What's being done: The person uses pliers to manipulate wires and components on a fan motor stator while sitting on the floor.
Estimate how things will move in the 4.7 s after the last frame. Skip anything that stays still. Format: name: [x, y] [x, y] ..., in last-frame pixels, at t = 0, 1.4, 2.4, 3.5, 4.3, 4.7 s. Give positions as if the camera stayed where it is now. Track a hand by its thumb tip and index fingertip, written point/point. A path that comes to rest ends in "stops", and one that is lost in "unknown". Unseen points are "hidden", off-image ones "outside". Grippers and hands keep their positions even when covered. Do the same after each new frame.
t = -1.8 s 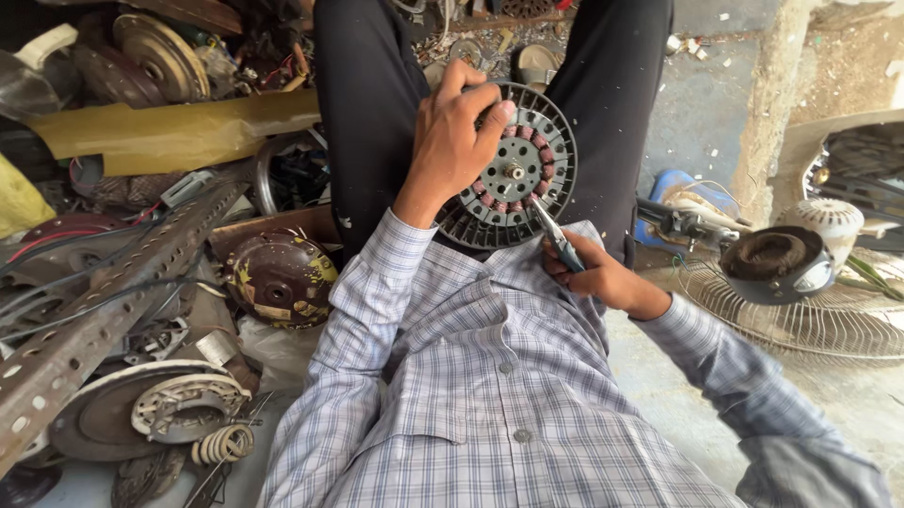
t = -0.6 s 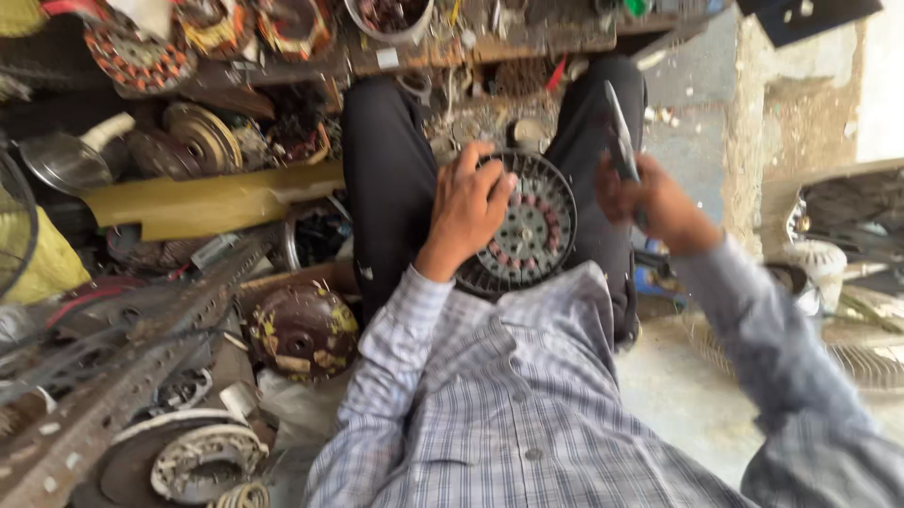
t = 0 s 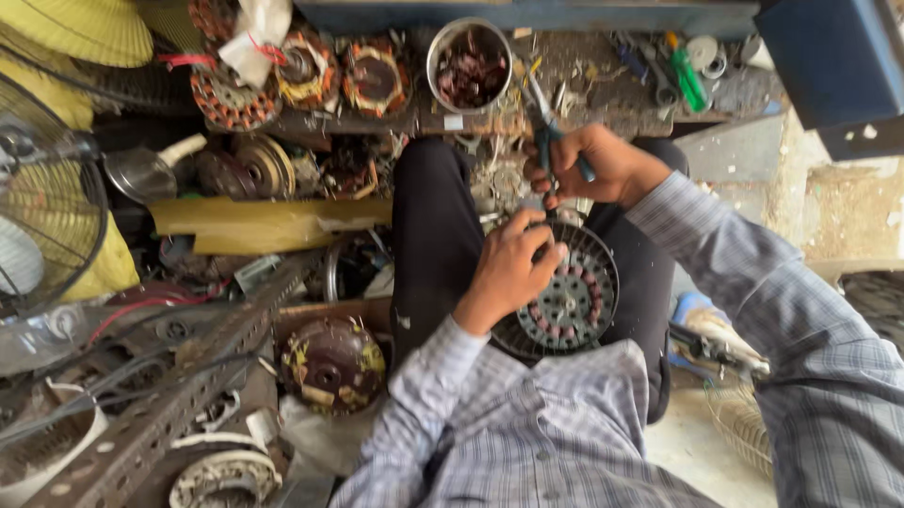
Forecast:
blue-handled needle-nose pliers: [547, 124] [579, 364] [496, 124] [569, 372] stops
fan motor stator in round black slotted housing: [557, 294] [557, 296] [553, 296] [610, 310] [521, 290] [548, 296]
left hand: [561, 250]/[544, 249] [565, 255]/[576, 257] [548, 251]/[551, 246] [602, 270]/[627, 263] [517, 245]/[523, 248] [546, 251]/[563, 242]
right hand: [565, 169]/[537, 152] [584, 405]/[574, 365] [513, 167]/[493, 160] [556, 416]/[559, 389] [572, 421]/[573, 387] [565, 408]/[569, 377]

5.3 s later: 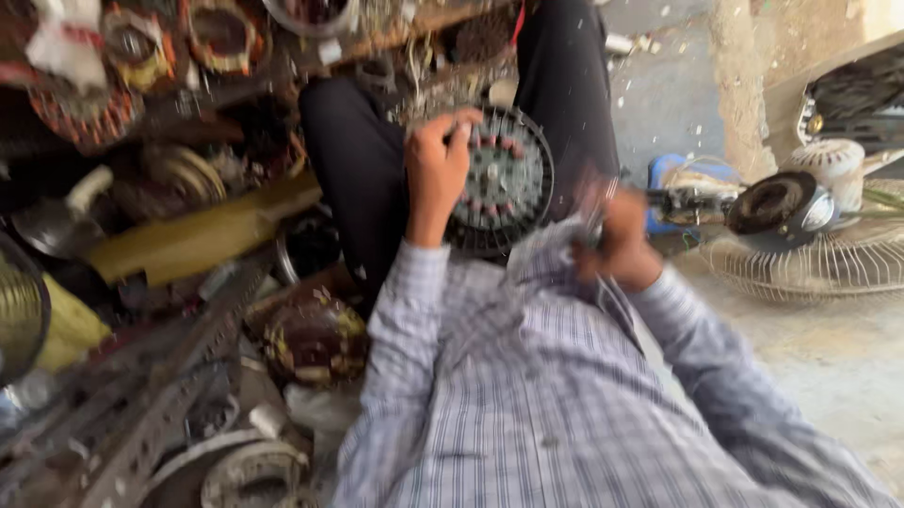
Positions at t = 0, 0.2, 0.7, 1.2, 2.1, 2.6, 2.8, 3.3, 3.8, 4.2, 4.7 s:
blue-handled needle-nose pliers: [592, 226] [564, 89] [365, 24] [563, 239] [554, 237] [497, 131] [344, 30] [540, 183] [553, 233] [551, 229] [539, 231]
fan motor stator in round black slotted housing: [487, 181] [477, 180] [465, 195] [491, 187] [494, 186] [478, 193] [473, 188] [479, 184] [488, 178] stops
left hand: [464, 121]/[474, 116] [456, 120]/[465, 111] [439, 151]/[447, 136] [496, 123]/[490, 122] [484, 126]/[477, 131] [468, 122]/[457, 129] [455, 126]/[447, 125] [464, 114]/[454, 120] [481, 115]/[490, 105] [477, 121]/[492, 112] [472, 122]/[485, 114]
right hand: [579, 244]/[584, 212] [568, 166]/[559, 135] [412, 62]/[373, 56] [621, 296]/[568, 274] [556, 267]/[555, 233] [531, 202]/[516, 173] [388, 76]/[357, 62] [595, 237]/[547, 220] [596, 285]/[560, 263] [591, 276]/[552, 256] [548, 266]/[548, 246]

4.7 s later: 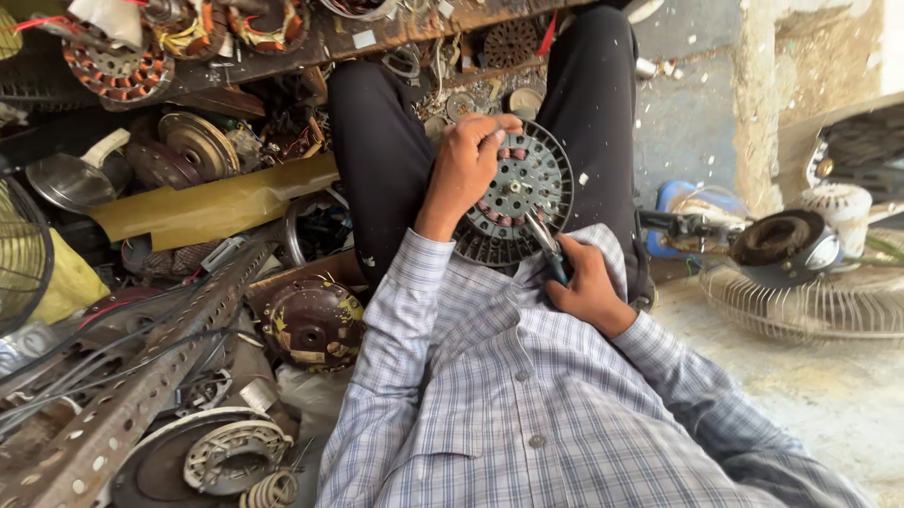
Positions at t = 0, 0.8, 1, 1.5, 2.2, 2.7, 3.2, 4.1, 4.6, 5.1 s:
blue-handled needle-nose pliers: [549, 247] [370, 16] [497, 87] [566, 264] [553, 257] [556, 241] [558, 235] [444, 38] [506, 54] [562, 256]
fan motor stator in round black slotted housing: [507, 189] [495, 195] [510, 207] [511, 194] [513, 193] [515, 197] [511, 198] [499, 191] [489, 186] [502, 185]
left hand: [499, 131]/[513, 125] [483, 140]/[494, 127] [491, 142]/[496, 127] [525, 136]/[516, 133] [513, 132]/[501, 143] [509, 137]/[498, 151] [500, 137]/[487, 152] [474, 130]/[471, 144] [471, 130]/[465, 141] [515, 125]/[526, 115]
right hand: [554, 282]/[556, 262] [410, 53]/[387, 53] [556, 152]/[507, 134] [607, 314]/[574, 295] [556, 290]/[555, 272] [569, 280]/[575, 257] [573, 289]/[567, 270] [481, 98]/[471, 69] [563, 115]/[515, 101] [603, 298]/[567, 283]

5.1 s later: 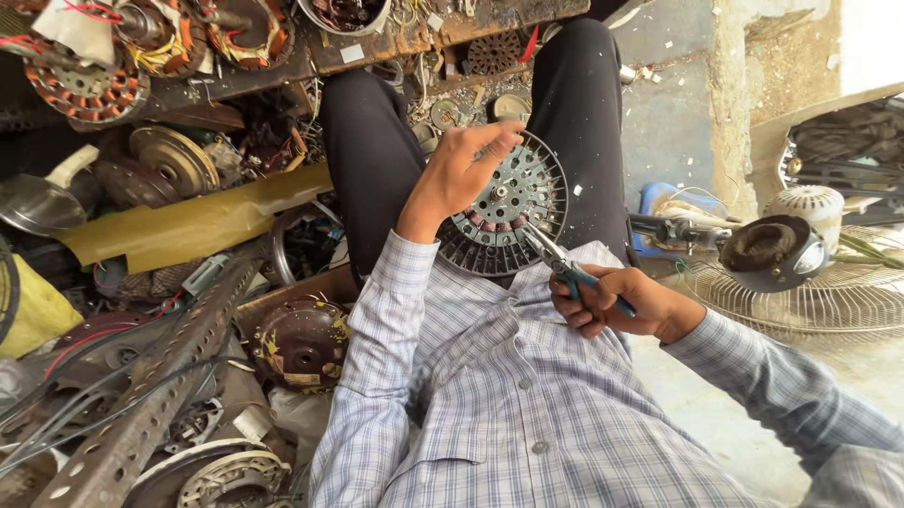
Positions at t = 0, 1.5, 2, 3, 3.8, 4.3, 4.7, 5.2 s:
blue-handled needle-nose pliers: [561, 265] [577, 271] [388, 4] [546, 264] [541, 262] [539, 245] [549, 236] [540, 240]
left hand: [514, 136]/[522, 124] [504, 147]/[513, 143] [486, 141]/[490, 129] [515, 144]/[517, 135] [506, 146]/[506, 139] [498, 146]/[496, 136] [489, 145]/[489, 139] [480, 149]/[478, 137]
right hand: [603, 306]/[567, 292] [572, 313]/[554, 266] [423, 60]/[420, 43] [580, 302]/[548, 295] [541, 290]/[550, 267] [553, 284]/[553, 255] [563, 263]/[563, 241] [552, 284]/[546, 258]

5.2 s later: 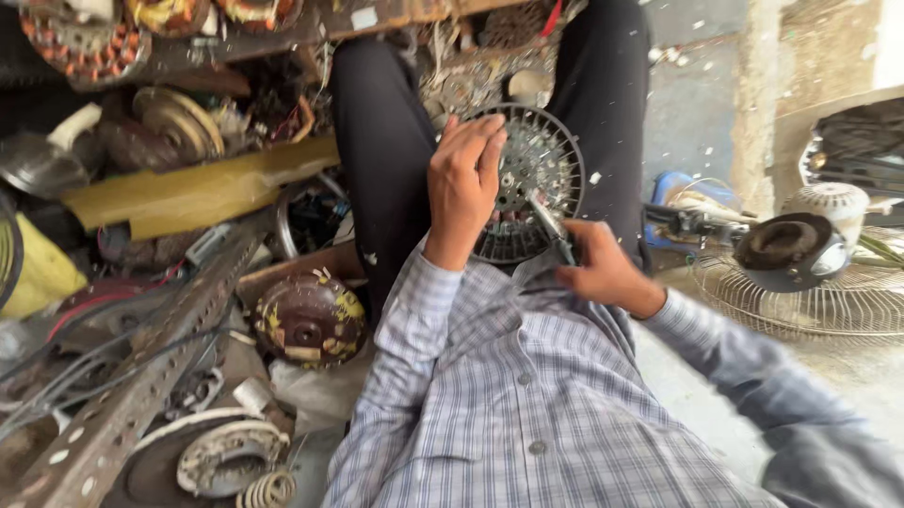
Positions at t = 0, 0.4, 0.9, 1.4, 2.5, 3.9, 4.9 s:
blue-handled needle-nose pliers: [555, 230] [568, 225] [548, 245] [428, 69] [586, 244] [567, 251] [550, 243]
fan motor stator in round black slotted housing: [508, 182] [507, 189] [510, 193] [502, 219] [508, 177] [508, 179] [497, 181]
left hand: [502, 134]/[500, 121] [499, 138]/[498, 129] [505, 141]/[505, 134] [474, 169]/[470, 148] outside [532, 130]/[527, 140] [526, 142]/[514, 140]
right hand: [564, 275]/[559, 249] [586, 257]/[592, 228] [563, 303]/[551, 279] [463, 140]/[451, 113] [621, 291]/[578, 272] [586, 292]/[555, 262] [558, 280]/[556, 254]

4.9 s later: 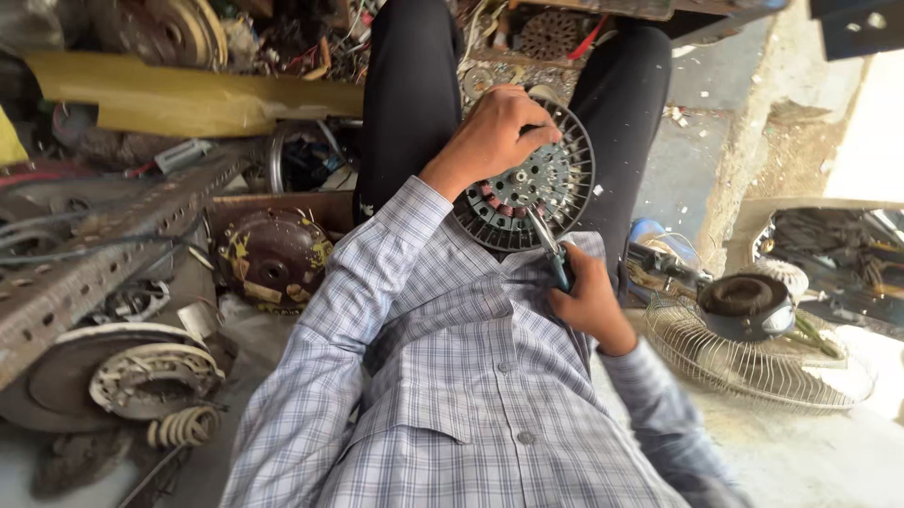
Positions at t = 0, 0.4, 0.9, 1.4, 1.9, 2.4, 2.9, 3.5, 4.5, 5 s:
blue-handled needle-nose pliers: [552, 250] [584, 215] [576, 240] outside [593, 204] [557, 265] [579, 253] [575, 246] [569, 260] [568, 253]
left hand: [563, 145]/[551, 140] [560, 127]/[553, 123] [553, 132]/[542, 129] [549, 130]/[543, 125] [552, 127]/[547, 127] [555, 130]/[554, 132] [555, 129]/[553, 133] [552, 129]/[548, 134] [559, 130]/[556, 133] [560, 125]/[558, 126]
right hand: [550, 287]/[554, 262] [601, 235]/[609, 213] [591, 320]/[576, 292] outside [620, 267]/[575, 236] [585, 322]/[555, 303] [580, 288]/[601, 265] [575, 283]/[598, 266] [586, 306]/[572, 292] [578, 296]/[568, 278]

